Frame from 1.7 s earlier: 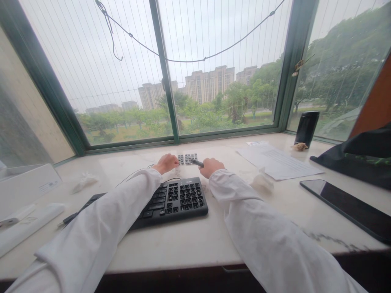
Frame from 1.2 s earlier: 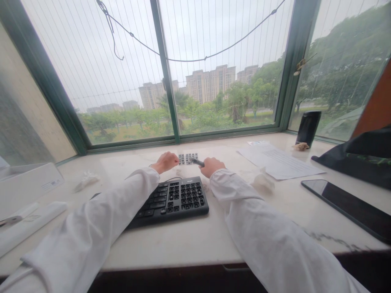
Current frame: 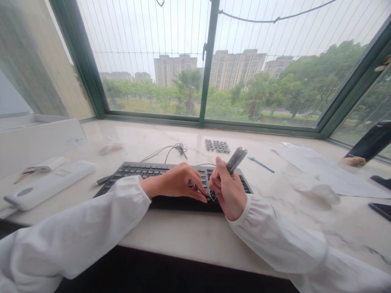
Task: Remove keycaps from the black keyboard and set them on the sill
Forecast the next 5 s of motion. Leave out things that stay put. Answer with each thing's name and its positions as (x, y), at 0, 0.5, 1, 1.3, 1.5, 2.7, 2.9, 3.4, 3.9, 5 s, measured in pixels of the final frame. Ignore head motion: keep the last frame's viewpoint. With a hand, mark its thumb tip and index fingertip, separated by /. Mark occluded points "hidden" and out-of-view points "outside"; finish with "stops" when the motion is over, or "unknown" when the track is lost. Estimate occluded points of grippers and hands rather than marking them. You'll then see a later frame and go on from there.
dark gray keycap puller: (234, 162) (227, 163) (221, 177) (232, 190) (226, 164) (231, 157) stops
black keycap: hidden hidden hidden hidden (208, 177) (200, 148) (203, 150) stops
left hand: (205, 203)/(207, 198) (204, 203)/(208, 197) (205, 202)/(204, 199) (204, 198)/(202, 195) (205, 183)/(206, 181) (201, 149)/(200, 149) (202, 150)/(202, 150) (204, 149)/(204, 149) (207, 148)/(206, 144) (202, 148)/(203, 148)
right hand: (217, 156)/(221, 179) (213, 160)/(213, 183) (203, 174)/(209, 196) (205, 182)/(214, 200) (208, 165)/(214, 181) (235, 163)/(238, 163) stops

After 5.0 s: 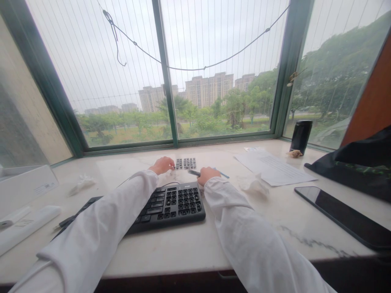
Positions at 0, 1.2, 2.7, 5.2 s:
dark gray keycap puller: (195, 173) hidden (165, 165) (178, 162)
black keycap: (173, 168) (164, 170) hidden hidden
left hand: (173, 169)/(174, 168) (164, 189)/(164, 191) stops

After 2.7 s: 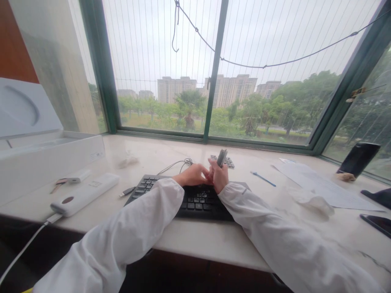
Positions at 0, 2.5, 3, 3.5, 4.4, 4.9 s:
dark gray keycap puller: (221, 159) (228, 158) (224, 158) (231, 157) stops
right hand: (212, 158)/(218, 170) (217, 158)/(221, 163) (214, 158)/(215, 168) (219, 157)/(222, 163) (217, 159)/(222, 167) unknown

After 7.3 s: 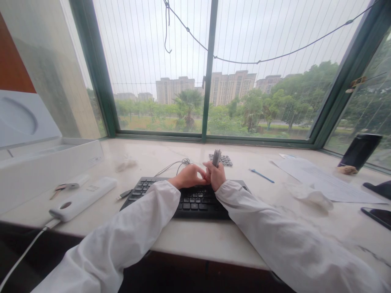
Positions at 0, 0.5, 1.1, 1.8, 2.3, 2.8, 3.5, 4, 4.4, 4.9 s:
dark gray keycap puller: (216, 159) (223, 147) (213, 162) (213, 161) (230, 165) (229, 166) (228, 168) stops
black keycap: (206, 181) (209, 173) (209, 172) (208, 169) (200, 157) (204, 153) stops
left hand: (208, 183)/(205, 182) (208, 175)/(206, 175) (208, 174)/(205, 174) (207, 171)/(206, 169) (198, 159)/(197, 158) (203, 154)/(203, 152) stops
right hand: (204, 163)/(211, 173) (212, 151)/(217, 163) (209, 170)/(212, 173) (210, 167)/(213, 171) (237, 172)/(237, 169) unknown

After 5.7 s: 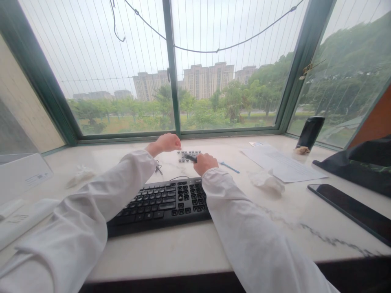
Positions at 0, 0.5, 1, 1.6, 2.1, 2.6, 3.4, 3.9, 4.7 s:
dark gray keycap puller: (191, 158) (202, 145) (189, 157) (180, 158) (170, 165) (168, 167) (165, 168) stops
left hand: (182, 149)/(180, 148) (171, 193)/(173, 190) (170, 190)/(171, 189) (168, 190)/(170, 187) (169, 191)/(168, 190) (168, 190)/(167, 189) stops
right hand: (196, 162)/(197, 163) (191, 148)/(195, 157) (178, 158)/(184, 168) (168, 162)/(179, 173) (157, 169)/(165, 179) (156, 171)/(163, 182) (156, 173)/(160, 184) stops

